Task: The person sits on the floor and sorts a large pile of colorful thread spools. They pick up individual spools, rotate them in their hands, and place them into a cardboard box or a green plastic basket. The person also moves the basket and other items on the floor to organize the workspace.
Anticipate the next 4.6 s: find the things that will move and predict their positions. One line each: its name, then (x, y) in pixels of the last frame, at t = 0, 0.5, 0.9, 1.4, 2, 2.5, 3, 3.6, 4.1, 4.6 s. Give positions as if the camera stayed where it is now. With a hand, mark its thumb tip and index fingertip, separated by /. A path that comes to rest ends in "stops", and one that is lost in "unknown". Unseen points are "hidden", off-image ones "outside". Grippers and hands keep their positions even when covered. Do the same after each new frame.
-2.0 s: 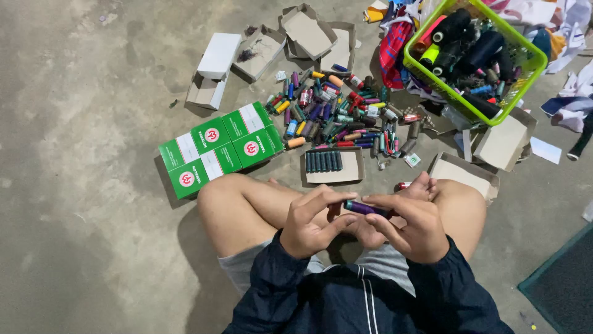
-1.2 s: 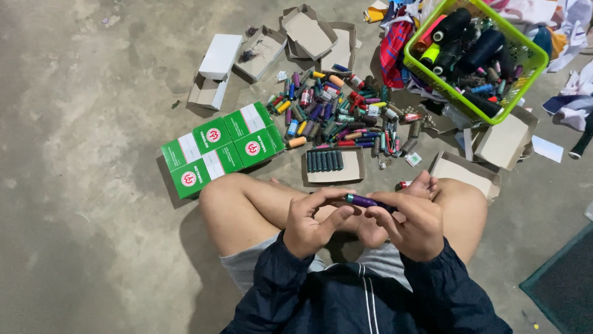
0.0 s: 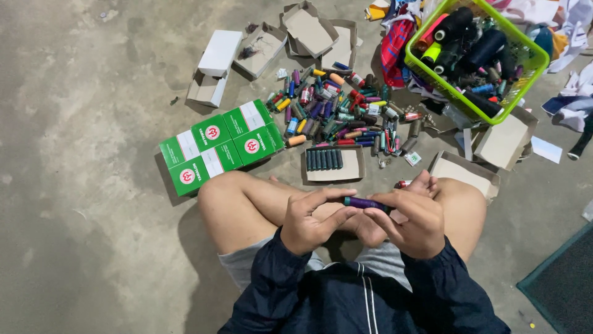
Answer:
slim purple thread spool with teal core: (365, 203) (367, 197) (380, 190) (373, 193) (368, 205) (362, 205) (365, 218) (360, 210) (348, 186) (343, 178)
left hand: (355, 208)/(355, 192) (352, 202)/(355, 183) (358, 205)/(363, 192) (355, 198)/(360, 169) (357, 204)/(358, 193) (355, 205)/(353, 195) (358, 220)/(358, 209) (354, 209)/(354, 202) (345, 188)/(343, 177) (342, 177)/(338, 165)
right hand: (364, 209)/(367, 199) (371, 202)/(376, 193) (380, 194)/(390, 182) (372, 196)/(373, 188) (380, 204)/(371, 202) (365, 213)/(369, 196) (365, 222)/(364, 203) (363, 217)/(363, 202) (351, 196)/(353, 184) (343, 189)/(346, 176)

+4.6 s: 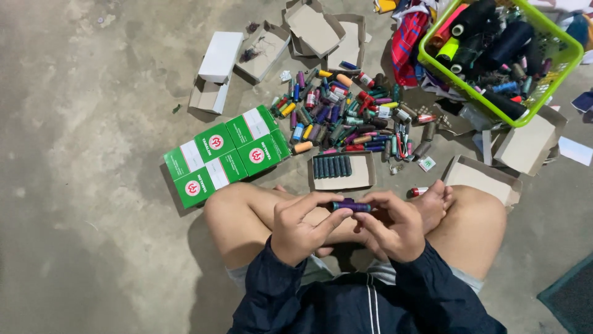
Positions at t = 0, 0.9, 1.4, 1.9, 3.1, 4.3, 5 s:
slim purple thread spool with teal core: (351, 207) (351, 207) (343, 218) (355, 221) (367, 219) (362, 235) (376, 243)
left hand: (350, 208)/(346, 196) (349, 212)/(340, 201) (353, 215)/(343, 208) (353, 226)/(349, 217) (365, 218)/(362, 215) (365, 238)/(360, 234) (368, 237)/(363, 244)
right hand: (351, 216)/(354, 202) (355, 209)/(344, 212) (352, 226)/(355, 209) (361, 223)/(357, 221) (377, 210)/(371, 212) (375, 246)/(377, 222) (373, 247)/(373, 235)

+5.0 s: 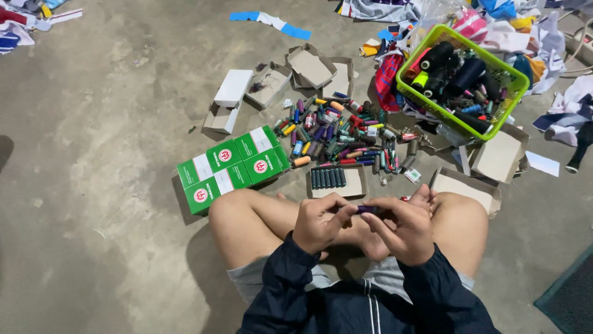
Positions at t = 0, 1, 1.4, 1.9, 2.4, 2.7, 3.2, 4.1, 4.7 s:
slim purple thread spool with teal core: (365, 210) (359, 204) (353, 213) (354, 211) (349, 211) (350, 209) (356, 209) stops
left hand: (358, 205)/(355, 214) (356, 205)/(355, 196) (352, 202)/(353, 201) (356, 210)/(357, 205) (350, 212)/(347, 201) (350, 221)/(345, 200) (350, 205)/(352, 201) (352, 202)/(353, 202) (355, 205)/(355, 196)
right hand: (363, 214)/(362, 201) (366, 204)/(350, 209) (355, 214)/(354, 195) (357, 213)/(354, 207) (353, 217)/(350, 204) (354, 213)/(350, 200) (360, 214)/(357, 204) (363, 209)/(363, 201) (365, 201)/(358, 207)

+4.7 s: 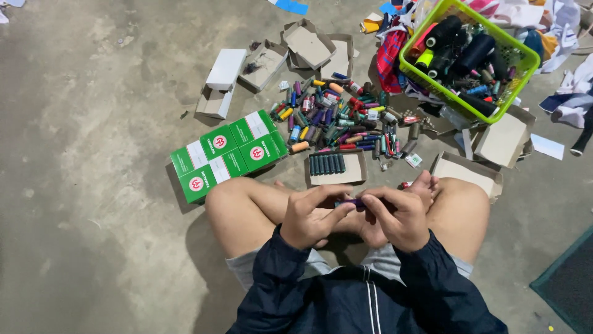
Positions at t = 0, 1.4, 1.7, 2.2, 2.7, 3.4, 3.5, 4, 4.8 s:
slim purple thread spool with teal core: (354, 203) (355, 210) (355, 206) (357, 206) (357, 205) (354, 202) (350, 201) (352, 202) (356, 215)
left hand: (353, 200)/(353, 191) (346, 197)/(350, 201) (348, 201)/(345, 205) (359, 205)/(357, 199) (348, 196)/(347, 203) (345, 198)/(343, 199) (355, 208)/(345, 175) (350, 207)/(351, 193) (359, 221)/(356, 198)
right hand: (364, 194)/(357, 200) (352, 217)/(353, 202) (355, 217)/(356, 198) (366, 205)/(363, 203) (354, 210)/(356, 196) (353, 208)/(354, 193) (356, 205)/(355, 199) (355, 205)/(355, 200) (364, 214)/(362, 222)

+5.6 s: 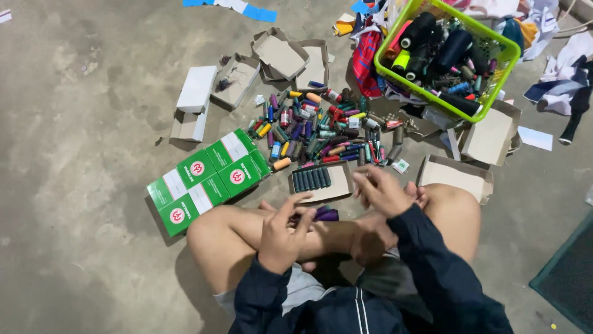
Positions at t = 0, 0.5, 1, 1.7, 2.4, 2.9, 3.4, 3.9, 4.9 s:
slim purple thread spool with teal core: (313, 214) (301, 187) (298, 181) (300, 176) (305, 179) (303, 177) (309, 183) (305, 181) (317, 202)
small dark thread snips: hidden (378, 145) (383, 136) (333, 189) (327, 189) (343, 183) (329, 193) (326, 195) hidden
left hand: (313, 209)/(314, 195) (293, 182)/(293, 181) (292, 177)/(294, 168) (293, 171)/(299, 161) (300, 177)/(305, 165) (297, 173)/(304, 162) (301, 179)/(307, 170) (296, 179)/(303, 169) (315, 195)/(319, 190)
right hand: (356, 176)/(352, 175) (370, 152)/(384, 149) (381, 143)/(391, 137) (327, 198)/(324, 183) (322, 194)/(325, 185) (336, 183)/(337, 173) (320, 197)/(326, 187) (319, 199)/(325, 186) (322, 206)/(321, 195)

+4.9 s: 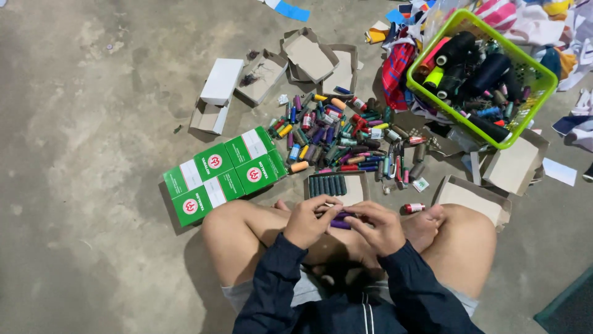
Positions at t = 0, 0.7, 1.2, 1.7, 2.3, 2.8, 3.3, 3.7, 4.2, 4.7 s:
large purple thread spool: (338, 225) (338, 225) (338, 225) (338, 225) (338, 225) (338, 225) (338, 225) (330, 224) (331, 219) (358, 178)
left hand: (338, 207)/(342, 202) (342, 219)/(345, 212) (330, 216)/(335, 208) (296, 179)/(299, 175) (303, 174)/(305, 173) (303, 178)/(304, 183) (308, 187)/(306, 191) (320, 196)/(304, 208) (303, 201)/(303, 205) (295, 192)/(295, 198)
right hand: (344, 219)/(344, 208) (351, 215)/(349, 215) (343, 216)/(343, 210) (348, 210)/(348, 205) (348, 161)/(361, 155) (351, 190)/(354, 187) (361, 196)/(369, 194) (342, 226)/(344, 218) (342, 222)/(344, 213) (366, 186)/(366, 183)

